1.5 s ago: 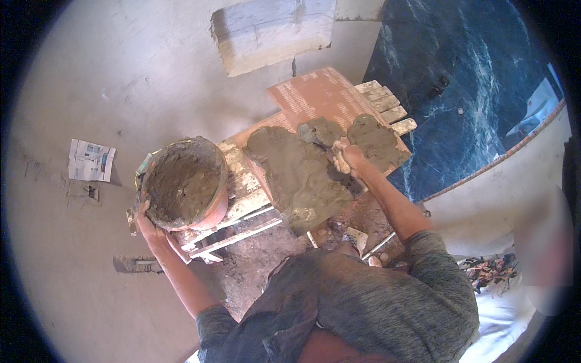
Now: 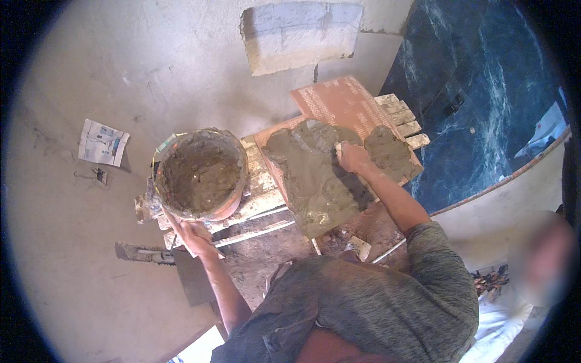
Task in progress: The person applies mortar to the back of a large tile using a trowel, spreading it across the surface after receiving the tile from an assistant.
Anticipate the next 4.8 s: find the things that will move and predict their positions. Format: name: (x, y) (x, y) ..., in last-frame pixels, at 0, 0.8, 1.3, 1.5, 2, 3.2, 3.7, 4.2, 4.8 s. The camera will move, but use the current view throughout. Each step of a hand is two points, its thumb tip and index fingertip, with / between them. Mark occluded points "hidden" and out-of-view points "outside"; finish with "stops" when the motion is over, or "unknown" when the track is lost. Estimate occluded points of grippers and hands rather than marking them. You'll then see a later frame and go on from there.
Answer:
metal mortar trowel: (327, 142) (317, 143) (299, 147) (301, 149) (286, 151) (308, 154) (311, 172) (301, 153) (295, 145)
left hand: (187, 223)/(194, 221) (283, 204)/(288, 208) stops
right hand: (340, 152)/(347, 150) (327, 148)/(326, 155) (311, 148)/(313, 156) (311, 152)/(315, 161) (296, 151)/(303, 161) (321, 155)/(326, 161) (324, 174)/(328, 178) (319, 164)/(325, 160) (310, 155)/(318, 150)

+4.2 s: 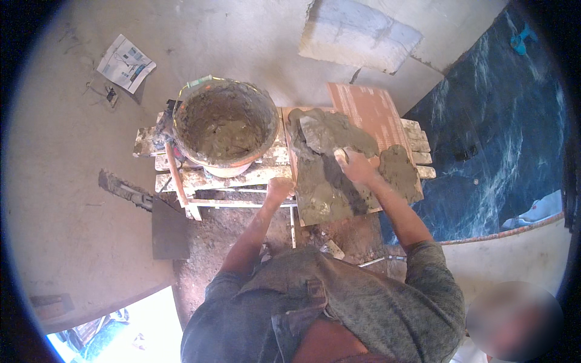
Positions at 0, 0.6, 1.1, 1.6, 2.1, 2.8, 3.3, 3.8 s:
metal mortar trowel: (323, 141) (318, 131) (336, 132) (352, 137) (330, 162) (332, 189) (319, 168) (306, 117)
right hand: (337, 156)/(342, 155) (330, 146)/(338, 144) (349, 145)/(356, 144) (359, 144)/(360, 149) (345, 169)/(342, 176) (350, 199)/(353, 199) (339, 187)/(347, 184) (319, 120)/(326, 127)

